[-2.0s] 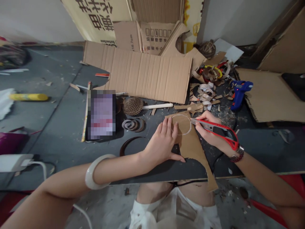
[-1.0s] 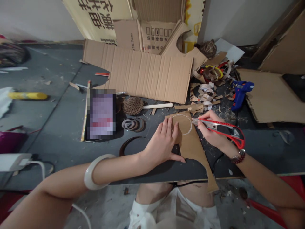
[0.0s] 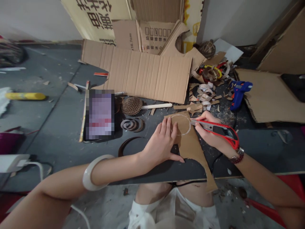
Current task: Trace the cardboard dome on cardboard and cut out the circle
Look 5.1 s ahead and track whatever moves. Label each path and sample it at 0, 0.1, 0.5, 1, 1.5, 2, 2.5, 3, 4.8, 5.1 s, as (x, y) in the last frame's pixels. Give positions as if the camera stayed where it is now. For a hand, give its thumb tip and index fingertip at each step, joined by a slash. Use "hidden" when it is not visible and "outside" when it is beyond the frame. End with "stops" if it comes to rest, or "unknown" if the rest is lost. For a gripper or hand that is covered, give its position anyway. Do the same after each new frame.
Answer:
red utility knife: (217, 129) (217, 129) (220, 128) (220, 128) (224, 130) (221, 128) (219, 129) (222, 128) (225, 128) (222, 127)

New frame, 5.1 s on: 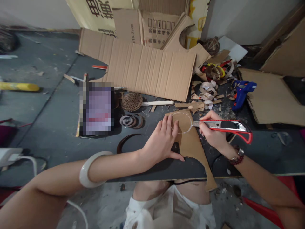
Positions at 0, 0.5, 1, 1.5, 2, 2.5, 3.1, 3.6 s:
red utility knife: (224, 127) (221, 127) (223, 127) (220, 129) (224, 128) (221, 130) (225, 130) (231, 130)

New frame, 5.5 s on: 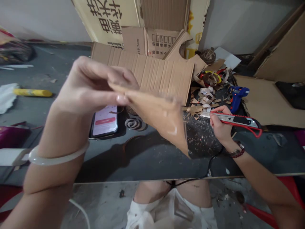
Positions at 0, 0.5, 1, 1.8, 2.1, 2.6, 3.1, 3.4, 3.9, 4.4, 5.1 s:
cardboard piece with traced white circle: (160, 114) (146, 141) (156, 141) (162, 141) stops
red utility knife: (233, 120) (225, 121) (221, 121) (205, 131) (204, 131) (203, 131) (201, 131) (201, 133) (210, 132) (208, 132) (207, 136)
left hand: (131, 97)/(131, 99) (165, 105)/(163, 112) (173, 123)/(175, 108) (156, 158)/(170, 127) (156, 159)/(170, 126) (156, 159)/(170, 126) (157, 159)/(170, 126) (161, 158)/(171, 125) (161, 156)/(173, 127) (154, 156)/(174, 131) (152, 156)/(174, 131)
right hand: (210, 113)/(213, 114) (205, 112)/(209, 112) (201, 115)/(201, 112) (192, 130)/(185, 123) (191, 129)/(185, 123) (189, 127)/(184, 123) (188, 128)/(183, 125) (187, 131)/(183, 125) (189, 126)/(189, 125) (189, 127)/(188, 126) (188, 131)/(185, 129)

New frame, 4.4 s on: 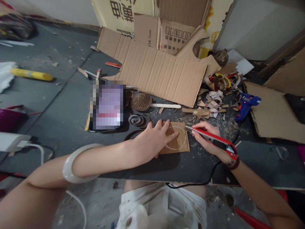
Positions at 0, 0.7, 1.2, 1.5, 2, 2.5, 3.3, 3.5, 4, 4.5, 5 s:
cardboard piece with traced white circle: (165, 140) (166, 141) (166, 140) (166, 140) (166, 140) (166, 140) (166, 141) (166, 141) (166, 141) (166, 140) (169, 148)
red utility knife: (214, 139) (213, 142) (213, 141) (215, 142) (212, 144) (215, 144) (215, 143) (215, 143) (213, 145) (217, 138) (217, 138)
right hand: (194, 131)/(193, 130) (192, 135)/(190, 133) (193, 134)/(192, 133) (195, 133)/(194, 134) (193, 135)/(193, 135) (195, 134)/(196, 134) (194, 134)/(195, 134) (194, 134)/(195, 135) (192, 136)/(192, 136) (196, 131)/(196, 130) (192, 135)/(189, 137)

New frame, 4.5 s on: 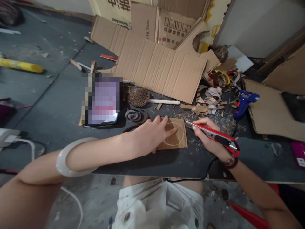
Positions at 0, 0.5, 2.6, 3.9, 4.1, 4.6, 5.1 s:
cardboard piece with traced white circle: (164, 136) (167, 144) (169, 132) stops
red utility knife: (215, 134) (215, 134) (217, 130) (219, 127) (218, 131) (217, 128) (219, 126)
left hand: (152, 149)/(177, 129) (154, 152)/(180, 139) (166, 139)/(178, 126) stops
right hand: (195, 127)/(194, 126) (191, 131)/(187, 133) (197, 124)/(194, 126) (198, 123)/(197, 123) (196, 125)/(195, 126) (196, 123)/(196, 125) (198, 121)/(199, 124)

